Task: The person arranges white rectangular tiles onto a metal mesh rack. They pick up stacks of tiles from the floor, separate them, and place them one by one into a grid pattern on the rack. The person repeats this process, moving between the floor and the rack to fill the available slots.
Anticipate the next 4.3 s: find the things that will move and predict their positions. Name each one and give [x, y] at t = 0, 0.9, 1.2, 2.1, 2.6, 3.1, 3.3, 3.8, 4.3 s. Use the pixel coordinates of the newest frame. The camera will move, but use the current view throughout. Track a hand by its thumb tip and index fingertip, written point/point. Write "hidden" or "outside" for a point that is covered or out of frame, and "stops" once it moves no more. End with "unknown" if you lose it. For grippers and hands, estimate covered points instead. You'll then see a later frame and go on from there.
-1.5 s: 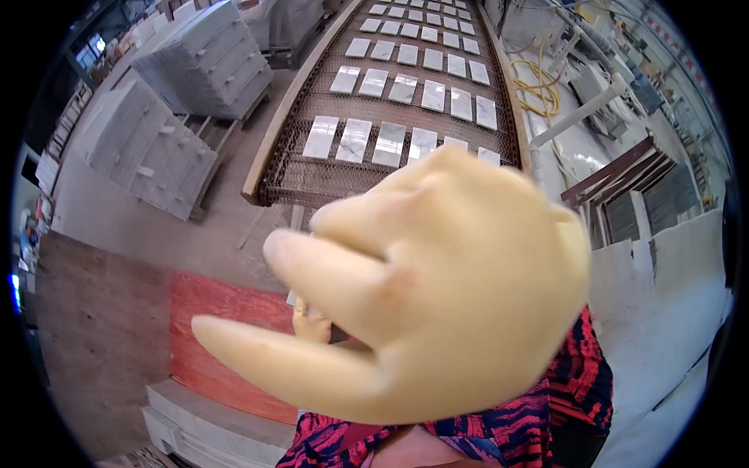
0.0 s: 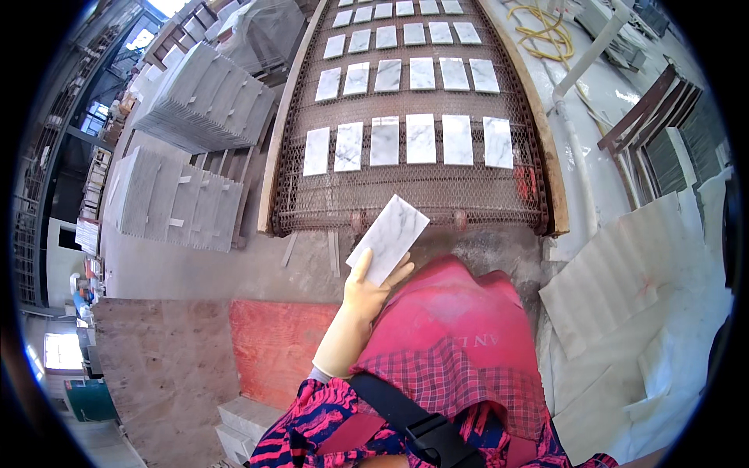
white marble tile: [389, 240] [377, 255] [378, 253] [371, 242] [377, 239] [358, 256] [341, 247] [313, 212] [316, 214]
left hand: [362, 252]/[384, 240] [358, 269]/[379, 254] [360, 266]/[380, 252] [353, 258]/[373, 243] [358, 252]/[379, 240] [348, 269]/[358, 256] [336, 256]/[344, 244] [308, 221]/[316, 213] [308, 232]/[319, 229]
right hand: [661, 159]/[668, 142] [656, 149]/[663, 137] [656, 142]/[662, 132] [655, 131]/[661, 123] [667, 95]/[672, 85] [523, 166]/[520, 149] [506, 212]/[503, 201] [504, 224]/[504, 211] [482, 230]/[483, 215]

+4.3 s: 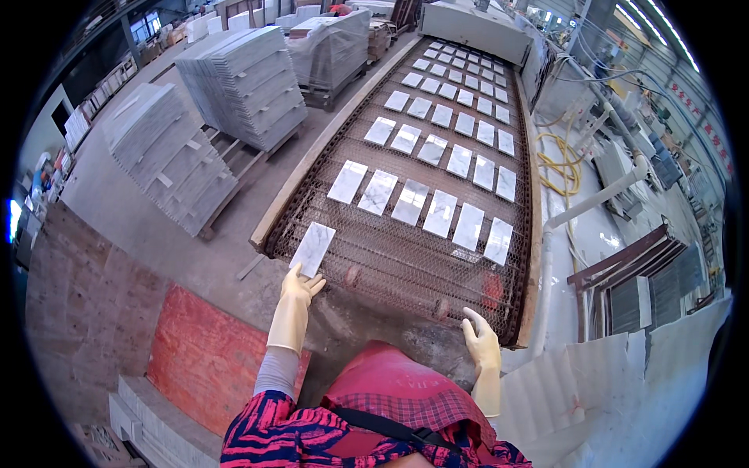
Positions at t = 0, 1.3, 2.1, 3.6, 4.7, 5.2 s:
left hand: [296, 262]/[305, 264] [321, 261]/[308, 245] [320, 259]/[306, 243] [359, 414]/[350, 407] outside outside
right hand: [466, 321]/[469, 309] [456, 329]/[457, 316] [446, 331]/[448, 319] [382, 381]/[377, 371] outside outside

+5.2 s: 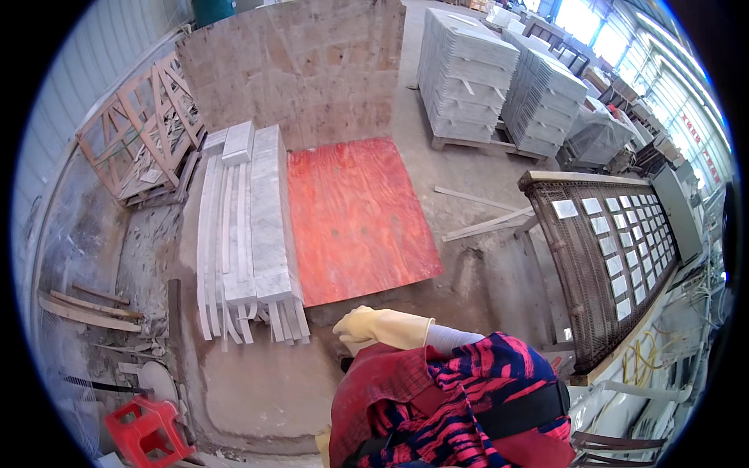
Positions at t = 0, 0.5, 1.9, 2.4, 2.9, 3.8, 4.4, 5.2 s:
left hand: [327, 417]/[329, 421] [282, 395]/[285, 399] [233, 378]/[235, 379] [235, 366]/[238, 367] [240, 376]/[243, 377] [227, 384]/[232, 386] [219, 424]/[227, 427] [157, 373]/[164, 378]
right hand: [343, 339]/[337, 332] [295, 319]/[291, 312] [313, 312]/[319, 311] [317, 312]/[323, 313] [314, 314]/[321, 315] [284, 307]/[292, 307] [238, 316]/[246, 315] [207, 305]/[216, 306]

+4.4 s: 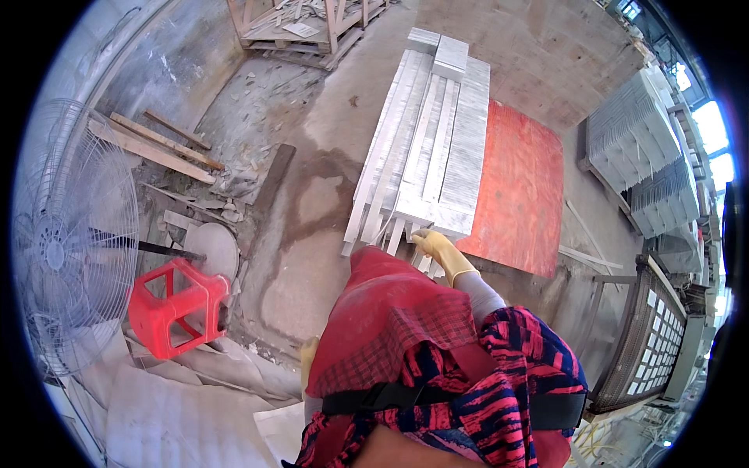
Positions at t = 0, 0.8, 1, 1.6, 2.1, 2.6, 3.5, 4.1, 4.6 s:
left hand: [314, 337]/[317, 341] [256, 258]/[259, 265] [246, 238]/[249, 244] [251, 158]/[251, 163] [323, 112]/[323, 113] [395, 65]/[392, 60] [412, 54]/[408, 45] [414, 49]/[418, 39] [419, 53]/[428, 43]
right hand: [413, 238]/[413, 237] [366, 205]/[370, 208] [353, 200]/[358, 203] [360, 195]/[362, 202] [387, 199]/[386, 206] [391, 161]/[385, 173] [403, 113]/[400, 123] [403, 108]/[400, 117] [396, 107]/[393, 116]

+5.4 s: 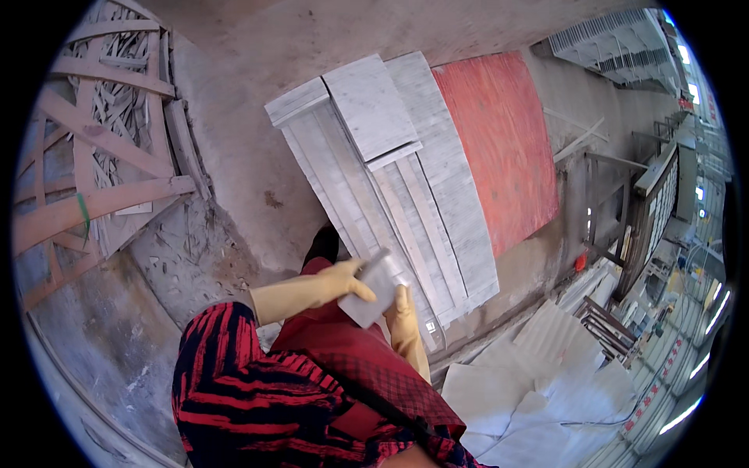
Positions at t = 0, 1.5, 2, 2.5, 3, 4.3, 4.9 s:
stack of white marble tiles: [373, 289] [404, 296] [414, 306] [427, 369] [413, 446] [514, 413] [572, 375]
stack of white marble tiles: [296, 102] [304, 100] [301, 157] [409, 343] [435, 447] [541, 416] [588, 367]
left hand: [372, 298]/[371, 269] [300, 124]/[285, 100] [303, 168]/[287, 155] [400, 352]/[412, 329] [431, 441]/[433, 438] [536, 415]/[539, 410] [584, 368]/[583, 364]
right hand: [404, 284]/[399, 267] [438, 289]/[415, 285] [450, 305]/[420, 295] [451, 376]/[438, 351] [414, 451]/[419, 433] [517, 419]/[520, 405] [575, 379]/[573, 367]

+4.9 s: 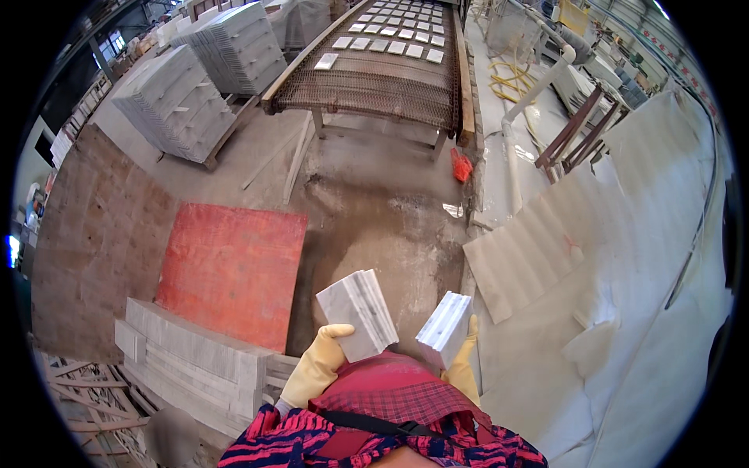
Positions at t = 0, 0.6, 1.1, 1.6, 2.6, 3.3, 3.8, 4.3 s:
stack of white marble tiles: [445, 329] [436, 186] [423, 122] [412, 94] [367, 67] [339, 76] [307, 92] [302, 101]
stack of white marble tiles: [357, 315] [357, 155] [355, 101] [355, 91] [348, 63] stops
left hand: [348, 329]/[371, 316] [357, 163]/[368, 157] [358, 105]/[357, 105] [357, 92]/[355, 95] [357, 60]/[357, 70] [327, 70]/[344, 77] [292, 88]/[309, 91] [288, 96]/[302, 102]
right hand: [478, 317]/[453, 307] [452, 179]/[452, 179] [442, 109]/[423, 118] [429, 82]/[408, 89] [370, 52]/[367, 62] [344, 63]/[348, 74] [352, 51]/[357, 59] [353, 55]/[357, 62]

